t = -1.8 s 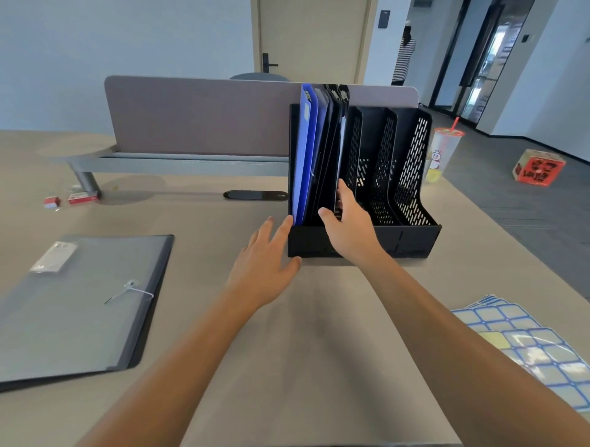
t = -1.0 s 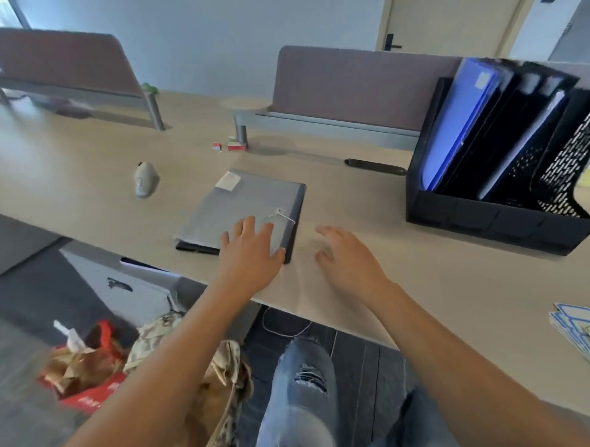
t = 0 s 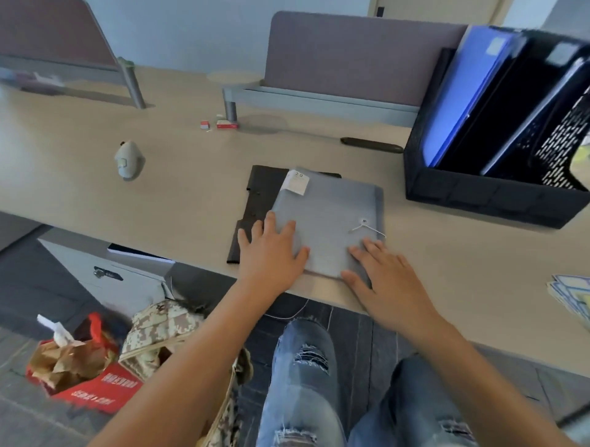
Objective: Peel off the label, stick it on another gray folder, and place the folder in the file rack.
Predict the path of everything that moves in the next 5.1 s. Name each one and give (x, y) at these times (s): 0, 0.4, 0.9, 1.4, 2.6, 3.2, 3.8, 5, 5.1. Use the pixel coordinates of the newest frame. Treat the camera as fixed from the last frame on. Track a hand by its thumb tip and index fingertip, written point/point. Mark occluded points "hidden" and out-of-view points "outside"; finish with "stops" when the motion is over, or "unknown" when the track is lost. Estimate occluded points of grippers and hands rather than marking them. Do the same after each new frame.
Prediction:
gray translucent folder: (327, 224) (397, 266) (483, 301) (490, 304) stops
label sheet with yellow backing: (584, 302) (584, 302) (584, 302) (584, 302) outside outside outside outside outside
left hand: (305, 245)/(291, 219) (384, 277)/(365, 246) (504, 323)/(483, 283) outside/(579, 313) outside outside outside outside outside
right hand: (345, 268)/(350, 243) (437, 331)/(433, 296) (569, 390)/(546, 341) outside outside outside outside outside outside

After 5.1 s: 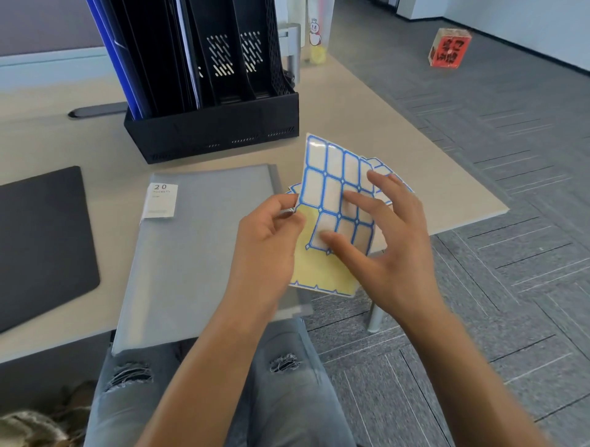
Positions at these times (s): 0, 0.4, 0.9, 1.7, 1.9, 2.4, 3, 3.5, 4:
label sheet with yellow backing: (332, 219) (328, 241) (328, 252) (328, 251) (328, 252) (326, 252) (331, 253) (341, 238) (358, 214)
blue-bordered white label: (313, 189) (322, 202) (319, 209) (319, 209) (316, 206) (318, 207) (325, 202) (350, 200) (405, 168)
blue-bordered white label: (316, 154) (317, 172) hidden hidden hidden hidden hidden (346, 169) (375, 162)
left hand: (298, 215)/(315, 204) (303, 225)/(321, 218) (299, 221)/(321, 218) (303, 223)/(324, 216) (300, 224)/(318, 215) (301, 222)/(318, 215) (308, 229)/(323, 217) (324, 208)/(334, 202) (336, 179)/(344, 176)
right hand: (330, 231)/(348, 198) (326, 222)/(328, 203) (328, 219)/(328, 210) (339, 211)/(330, 210) (330, 218)/(330, 207) (332, 216)/(330, 215) (336, 214)/(336, 216) (360, 199)/(358, 203) (416, 169)/(414, 173)

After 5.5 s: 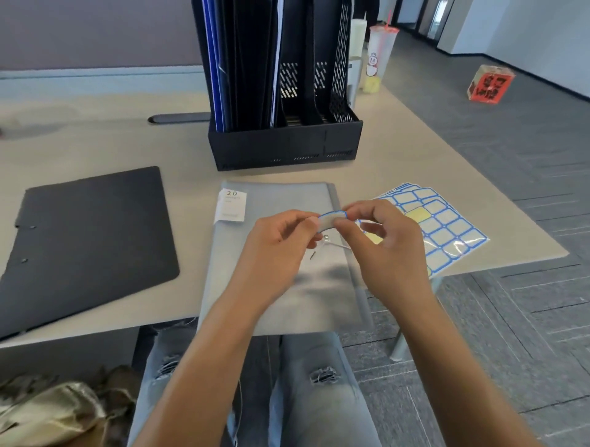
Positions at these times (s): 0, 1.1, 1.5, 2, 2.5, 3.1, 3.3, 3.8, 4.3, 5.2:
gray translucent folder: (286, 258) (276, 245) (281, 218) (273, 152) (265, 153) (274, 160) (277, 161) (284, 161) stops
blue-bordered white label: (331, 220) (305, 225) (325, 175) (347, 74) (347, 53) (371, 38) (371, 36) (380, 33) stops
left hand: (310, 218)/(323, 221) (232, 198)/(222, 195) (215, 178)/(194, 159) (186, 124)/(143, 71) (289, 6)/outside (331, 15)/(337, 2) (349, 18)/(344, 2) (357, 16)/outside (358, 8)/outside (352, 13)/(366, 5)
right hand: (341, 218)/(344, 219) (314, 222)/(315, 221) (334, 171)/(335, 174) (363, 75)/(363, 85) (364, 57)/(364, 60) (389, 40)/(382, 49) (390, 44)/(384, 55) (396, 41)/(394, 51) (395, 39)/(394, 46) (397, 38)/(396, 45)

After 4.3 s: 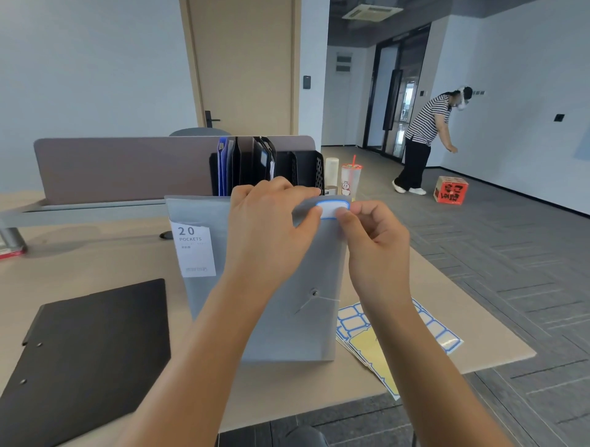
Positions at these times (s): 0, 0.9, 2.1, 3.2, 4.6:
left hand: (317, 202)/(320, 187) (314, 204)/(322, 198) stops
right hand: (344, 210)/(343, 216) (345, 210)/(344, 216) (343, 209)/(352, 198) (346, 210)/(339, 203) (339, 213)/(337, 212)

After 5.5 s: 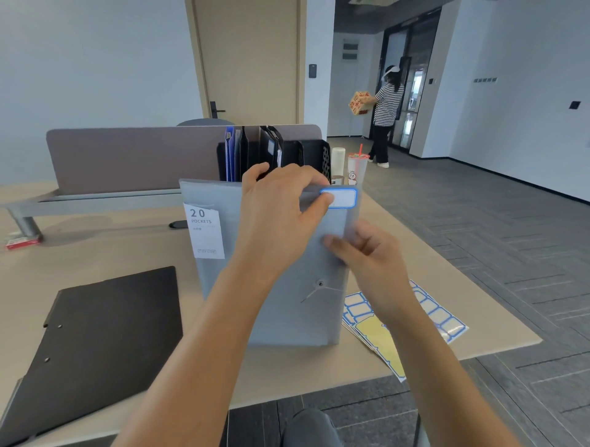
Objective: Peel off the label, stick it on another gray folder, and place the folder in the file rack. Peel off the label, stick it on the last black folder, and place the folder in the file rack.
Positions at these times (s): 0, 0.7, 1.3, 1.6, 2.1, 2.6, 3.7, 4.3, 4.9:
gray translucent folder: (281, 272) (300, 229) (357, 190) (345, 194) (306, 148) (267, 145) (260, 177) (262, 179) (276, 191)
black folder: (106, 343) (106, 343) (106, 343) (106, 343) (106, 343) (106, 343) (106, 343) (106, 343) (136, 333)
blue-bordered white label: (339, 198) (379, 156) (423, 135) (392, 126) (332, 80) (274, 93) hidden hidden hidden
left hand: (325, 191)/(325, 186) (255, 211)/(231, 190) (300, 188)/(280, 168) (295, 191)/(280, 170) (278, 191)/(264, 166) (241, 191)/(217, 163) (235, 202)/(222, 181) (233, 211)/(219, 191) (139, 308)/(123, 291)
right hand: (331, 237)/(328, 231) (354, 209)/(351, 206) (386, 204)/(381, 209) (364, 193)/(363, 196) (321, 153)/(325, 152) (273, 151)/(277, 148) (264, 203)/(261, 184) (263, 212)/(266, 185) (173, 317)/(180, 290)

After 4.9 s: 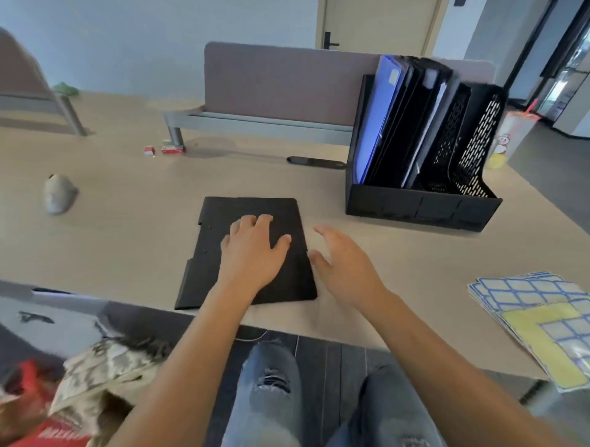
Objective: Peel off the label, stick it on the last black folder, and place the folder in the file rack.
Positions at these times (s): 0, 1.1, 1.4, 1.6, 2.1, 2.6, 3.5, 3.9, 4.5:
black folder: (249, 251) (389, 300) (401, 309) stops
label sheet with yellow backing: (558, 339) (558, 339) (558, 339) (558, 339) (543, 365) (560, 361) (501, 396) (501, 398) (514, 375)
blue-bordered white label: hidden (579, 305) (579, 305) (579, 305) (554, 310) (576, 301) (544, 322) (544, 336) outside
left hand: (285, 232)/(269, 212) (389, 319)/(372, 284) (457, 324)/(437, 292) (527, 339)/(502, 313) (575, 324)/(547, 323) outside (576, 360)/outside (570, 362)/(589, 357) (577, 334)/outside
right hand: (310, 248)/(315, 224) (432, 359)/(423, 316) (519, 367)/(518, 331) (577, 377)/outside outside outside outside outside outside

